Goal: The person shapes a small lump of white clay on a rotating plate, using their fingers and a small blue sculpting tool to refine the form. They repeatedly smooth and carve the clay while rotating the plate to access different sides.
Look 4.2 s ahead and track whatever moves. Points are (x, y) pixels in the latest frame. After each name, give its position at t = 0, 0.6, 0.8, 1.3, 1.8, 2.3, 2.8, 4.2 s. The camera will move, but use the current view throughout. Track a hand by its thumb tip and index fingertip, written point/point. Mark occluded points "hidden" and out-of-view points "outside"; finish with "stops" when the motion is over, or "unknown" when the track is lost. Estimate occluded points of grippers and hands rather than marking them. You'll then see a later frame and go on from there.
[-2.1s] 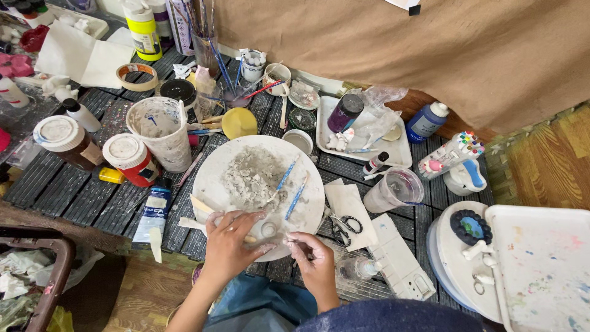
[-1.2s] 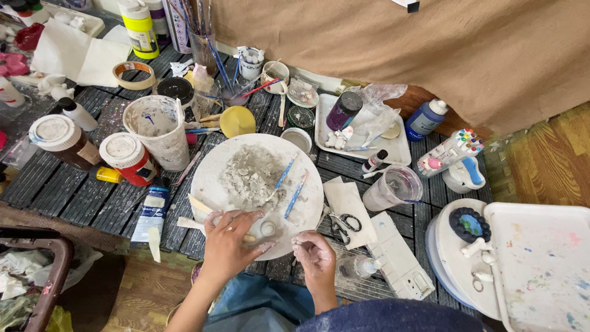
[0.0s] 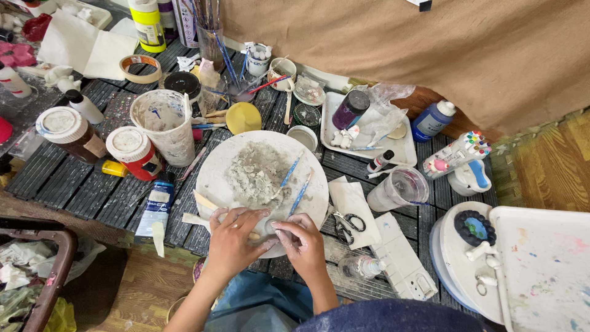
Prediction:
left hand: (275, 241)/(266, 209) (275, 241)/(266, 210) (275, 241)/(266, 210) (275, 241)/(267, 210) (275, 242)/(267, 211) (276, 241)/(269, 212) (271, 236)/(264, 206) (251, 231)/(252, 212)
right hand: (278, 232)/(275, 223) (280, 233)/(277, 221) (286, 230)/(286, 219) (276, 231)/(279, 224) (281, 234)/(281, 227) (279, 234)/(278, 226) (291, 223)/(287, 215) (274, 232)/(275, 222)

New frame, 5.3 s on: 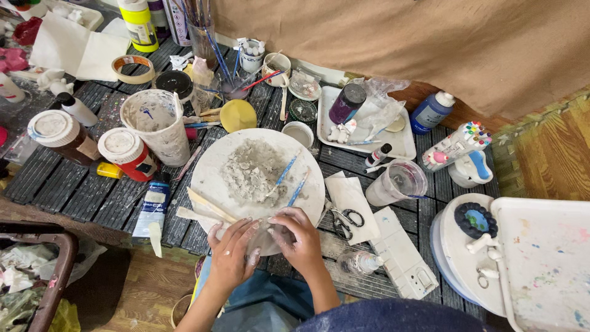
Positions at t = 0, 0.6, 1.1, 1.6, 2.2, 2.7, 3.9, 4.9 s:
left hand: (258, 247)/(254, 227) (259, 248)/(253, 229) (260, 250)/(254, 229) (259, 248)/(249, 225) (266, 240)/(251, 211) stops

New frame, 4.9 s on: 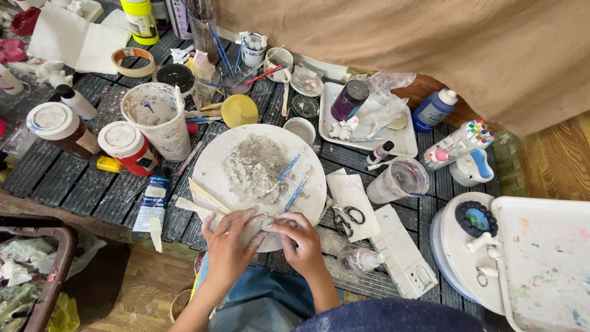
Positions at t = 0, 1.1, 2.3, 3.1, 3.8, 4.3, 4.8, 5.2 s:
left hand: (264, 236)/(255, 211) (262, 235)/(256, 212) (263, 246)/(261, 228) (259, 251)/(249, 229) (267, 243)/(258, 220) (268, 242)/(258, 220) (269, 242)/(258, 220) (269, 242)/(253, 217)
right hand: (282, 230)/(272, 225) (277, 229)/(275, 214) (277, 235)/(278, 220) (272, 240)/(272, 222) (274, 236)/(276, 228) (277, 237)/(277, 227) (283, 242)/(278, 231) (278, 240)/(281, 229)

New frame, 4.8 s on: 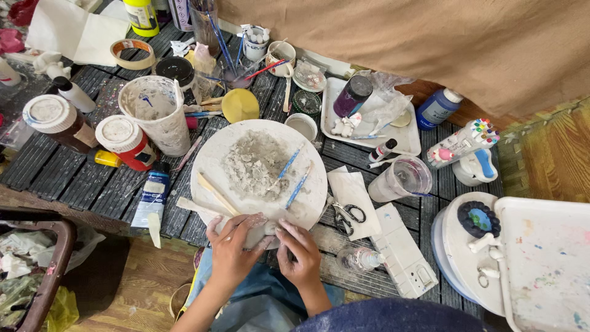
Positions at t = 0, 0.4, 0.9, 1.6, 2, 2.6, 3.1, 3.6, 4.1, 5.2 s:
small grey-white clay lump: (271, 227) (271, 227) (271, 229) (270, 228) (270, 229) (270, 236) (273, 238) (279, 236) (286, 223) (277, 238)
round white rotating plate: (259, 184) (259, 184) (259, 184) (259, 184) (259, 184) (259, 184) (259, 184) (259, 184) (259, 184) (261, 209)
flat wooden sculpting spatula: (196, 207) (196, 207) (196, 207) (196, 207) (196, 207) (196, 207) (196, 207) (212, 231) (214, 211) (218, 210)
left hand: (269, 240)/(258, 218) (269, 240)/(253, 215) (269, 241)/(254, 215) (269, 239)/(254, 215) (268, 241)/(255, 216) (267, 252)/(263, 227) (266, 250)/(260, 229) (259, 253)/(266, 231) (246, 235)/(248, 220) (257, 252)/(254, 229)
right hand: (284, 240)/(279, 229) (278, 238)/(282, 227) (280, 233)/(276, 223) (286, 235)/(279, 229) (277, 235)/(278, 228) (275, 243)/(279, 228) (275, 246)/(283, 223) (275, 245)/(282, 228) (282, 232)/(289, 216) (276, 245)/(280, 230)

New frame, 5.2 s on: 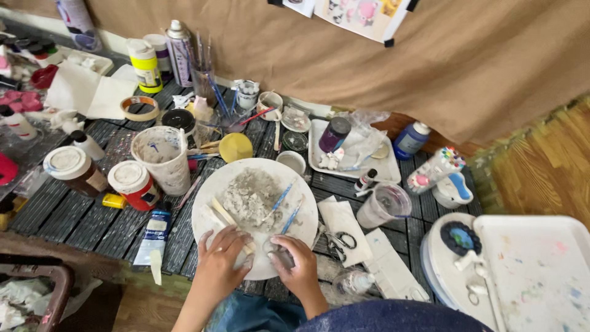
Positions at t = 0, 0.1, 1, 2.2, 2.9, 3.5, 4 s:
flat wooden sculpting spatula: (216, 219) (214, 216) (218, 208) stops
left hand: (252, 261)/(249, 239) (254, 262)/(253, 238) (263, 253)/(258, 236) (261, 260)/(260, 246) (263, 257)/(257, 227) (270, 255)/(259, 222) (269, 254)/(260, 227)

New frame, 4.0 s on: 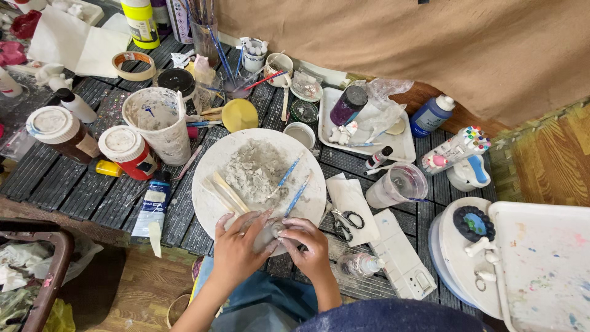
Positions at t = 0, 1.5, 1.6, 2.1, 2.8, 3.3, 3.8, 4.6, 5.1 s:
dark blue paintbrush: (413, 198) (413, 198) (413, 198) (413, 198) (413, 198) (413, 198) (428, 197) (351, 170) (322, 142)
left hand: (275, 243)/(266, 214) (275, 244)/(265, 214) (277, 244)/(265, 212) (274, 248)/(264, 213) (277, 246)/(263, 212) (227, 233)/(228, 223) (209, 233)/(214, 227) (209, 233)/(210, 231) (199, 233)/(202, 231)
right hand: (280, 239)/(282, 232) (283, 242)/(286, 221) (287, 237)/(287, 222) (276, 241)/(281, 229) (281, 242)/(284, 232) (407, 249)/(404, 229) (440, 192)/(444, 191) (369, 188)/(367, 177) (321, 138)/(318, 135)

